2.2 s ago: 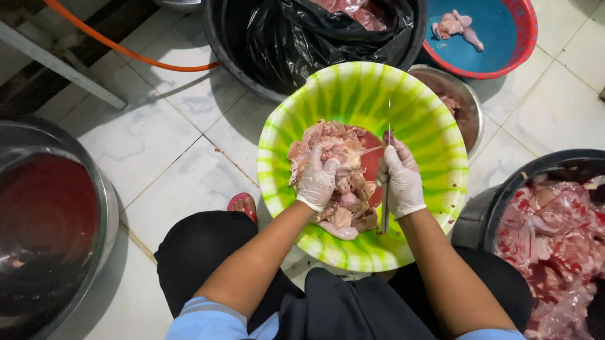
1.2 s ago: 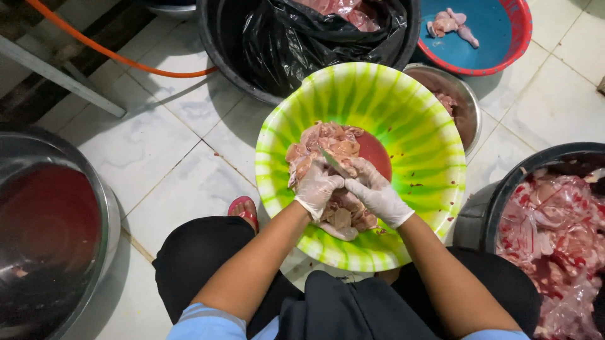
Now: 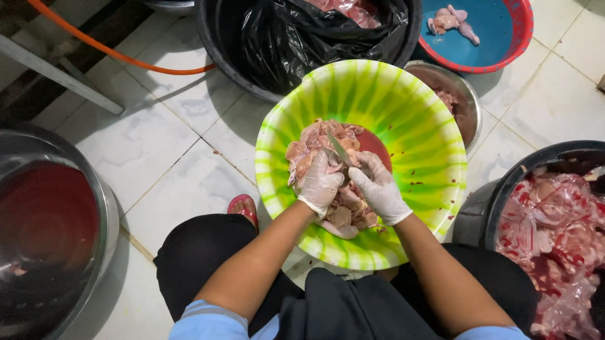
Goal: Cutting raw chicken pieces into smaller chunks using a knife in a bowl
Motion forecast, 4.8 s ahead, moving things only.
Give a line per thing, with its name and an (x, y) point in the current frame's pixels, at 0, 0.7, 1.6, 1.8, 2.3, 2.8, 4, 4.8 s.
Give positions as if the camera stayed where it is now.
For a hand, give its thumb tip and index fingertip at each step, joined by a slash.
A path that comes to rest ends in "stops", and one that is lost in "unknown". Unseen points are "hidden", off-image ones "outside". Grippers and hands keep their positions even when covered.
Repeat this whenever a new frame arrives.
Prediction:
kitchen knife with pale handle: (354, 172) (352, 178) (367, 178) (401, 160) (389, 180) (389, 172) (401, 168) (377, 198)
chicken piece with pale skin: hidden hidden hidden hidden (329, 173) (351, 169) (350, 168) (345, 151)
left hand: (346, 177)/(342, 167) (353, 183)/(351, 179) (366, 181)/(363, 178) (357, 178)/(359, 175) (333, 181)/(339, 158) (347, 178)/(343, 150) (313, 191)/(318, 185) (330, 195)/(331, 182)
right hand: (350, 170)/(354, 154) (341, 179)/(348, 163) (365, 142)/(356, 154) (406, 129)/(392, 150) (378, 150)/(369, 158) (369, 179)/(370, 163) (396, 156)/(389, 135) (350, 186)/(366, 149)

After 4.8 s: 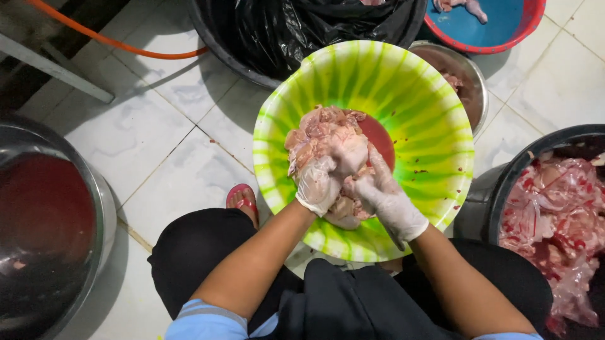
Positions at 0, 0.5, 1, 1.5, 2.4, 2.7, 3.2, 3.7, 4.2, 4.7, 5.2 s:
kitchen knife with pale handle: (380, 196) (375, 189) (370, 189) (404, 185) (402, 181) outside outside (551, 167) (431, 180) (378, 212) (403, 188)
chicken piece with pale skin: (348, 153) (341, 150) (355, 167) (356, 169) (349, 179) (355, 186) (506, 108) (506, 108) (506, 108) hidden hidden
left hand: (330, 190)/(331, 177) (369, 172)/(365, 151) (362, 190)/(359, 167) (354, 179)/(355, 166) (342, 180)/(356, 167) (363, 164)/(368, 161) (449, 91)/(452, 82) (350, 208)/(353, 170) (331, 164)/(338, 145) (333, 180)/(358, 158) (341, 191)/(349, 163)
right hand: (351, 184)/(368, 144) (365, 168)/(371, 138) (364, 192)/(369, 149) (392, 165)/(387, 136) (389, 177)/(389, 155) outside outside (591, 143)/(558, 135) (477, 145)/(447, 148) (375, 190)/(371, 173) (406, 167)/(394, 161)

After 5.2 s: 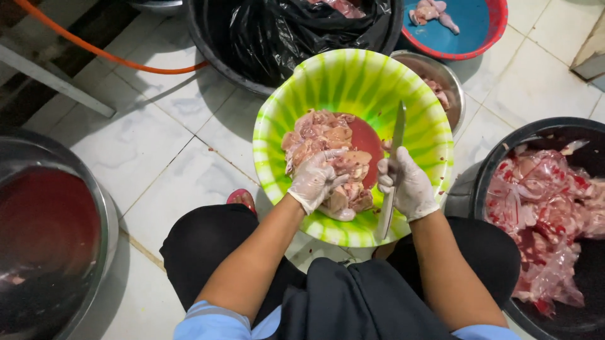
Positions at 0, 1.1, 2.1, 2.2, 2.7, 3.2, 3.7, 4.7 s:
kitchen knife with pale handle: (392, 168) hidden (388, 164) (388, 163) (398, 151) (373, 164) (393, 169) (500, 144)
pale chicken drumstick: hidden hidden (339, 142) (345, 142) (342, 150) (350, 148) (348, 155) hidden
left hand: (336, 177)/(343, 151) (327, 132)/(326, 122) (346, 167)/(348, 155) (346, 165)/(349, 158) (349, 172)/(349, 166) (347, 170)/(350, 136) (338, 174)/(332, 137) (380, 185)/(374, 160)
right hand: (393, 148)/(382, 145) (344, 173)/(346, 164) (366, 160)/(368, 146) (389, 132)/(372, 142) (392, 129)/(390, 112) (372, 152)/(366, 130) (388, 149)/(383, 131) (540, 129)/(510, 121)

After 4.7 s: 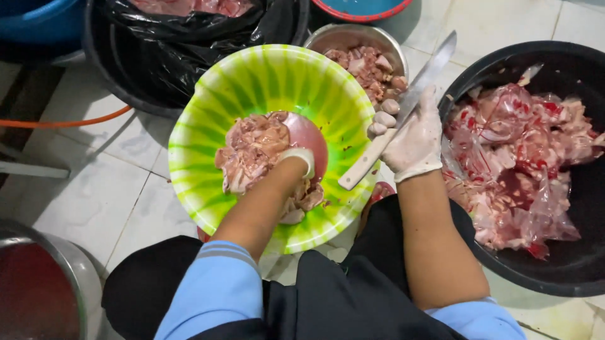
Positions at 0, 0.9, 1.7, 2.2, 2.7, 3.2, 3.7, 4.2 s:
kitchen knife with pale handle: (401, 110) (359, 117) (304, 163) (305, 148) (301, 155) (306, 154) (311, 154) (316, 153)
pink chicken drumstick: hidden hidden (297, 159) (313, 162) (315, 160) outside outside outside
pink chicken chunk: hidden hidden hidden hidden hidden hidden (255, 153) (280, 156)
left hand: (324, 175)/(315, 150) (325, 150)/(327, 145) (258, 174)/(253, 160) (258, 180)/(251, 153) (258, 170)/(256, 155) (226, 151)/(220, 139) (233, 138)/(229, 129) (267, 163)/(264, 141)
right hand: (433, 83)/(402, 82) (382, 88)/(355, 98) (286, 139)/(282, 125) (287, 157)/(285, 142) (282, 170)/(282, 151) (324, 55)/(323, 40) (280, 169)/(283, 155) (302, 150)/(304, 150)

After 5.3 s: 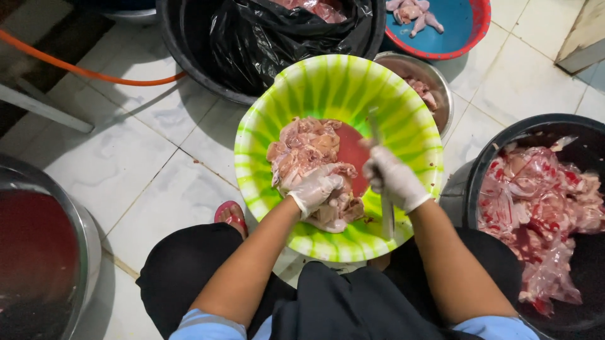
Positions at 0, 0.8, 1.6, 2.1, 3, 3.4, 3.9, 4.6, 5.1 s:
kitchen knife with pale handle: (382, 170) (566, 153) (559, 134) (468, 132) (361, 145) (379, 138) (374, 142) (362, 151) (358, 154)
pink chicken chunk: (338, 174) (463, 82) (460, 97) hidden hidden hidden hidden hidden hidden
ragged chicken piece with loose skin: hidden hidden (341, 144) (321, 172) (338, 162) (334, 175) (338, 161) stops
left hand: (342, 184)/(347, 170) (436, 94)/(445, 82) (342, 157)/(343, 130) (322, 172)/(319, 165) (345, 184)/(338, 172) (335, 166)/(326, 175) (340, 165)/(342, 159) (339, 167)/(343, 152) (331, 166)/(332, 156)
right hand: (375, 146)/(365, 153) (589, 147)/(565, 134) (584, 125)/(556, 119) (442, 142)/(442, 132) (344, 163)/(348, 154) (358, 154)/(361, 144) (357, 164)/(358, 151) (369, 147)/(356, 168) (358, 148)/(355, 158)

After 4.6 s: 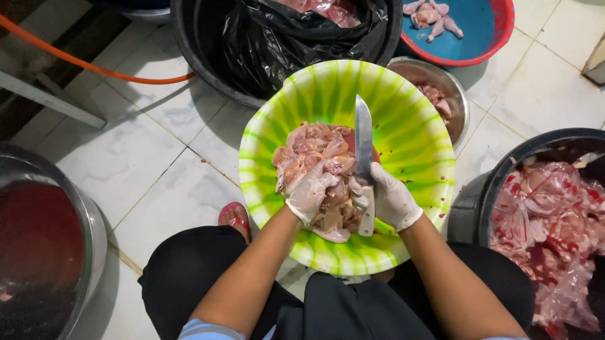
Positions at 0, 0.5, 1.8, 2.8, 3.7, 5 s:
kitchen knife with pale handle: (365, 165) (362, 166) (349, 182) (382, 165) (396, 174) (370, 177)
ragged chicken piece with loose skin: (336, 172) (338, 170) (324, 175) (319, 165) (327, 173) (294, 176)
left hand: (341, 179)/(346, 163) (334, 176)/(336, 166) (307, 151)/(301, 146) (326, 165)/(309, 149) (316, 162)/(327, 156) (307, 183)/(294, 165)
right hand: (372, 161)/(358, 182) (362, 160)/(359, 169) (354, 165)/(341, 185) (374, 154)/(376, 145) (394, 173)/(389, 158) (369, 174)/(372, 173)

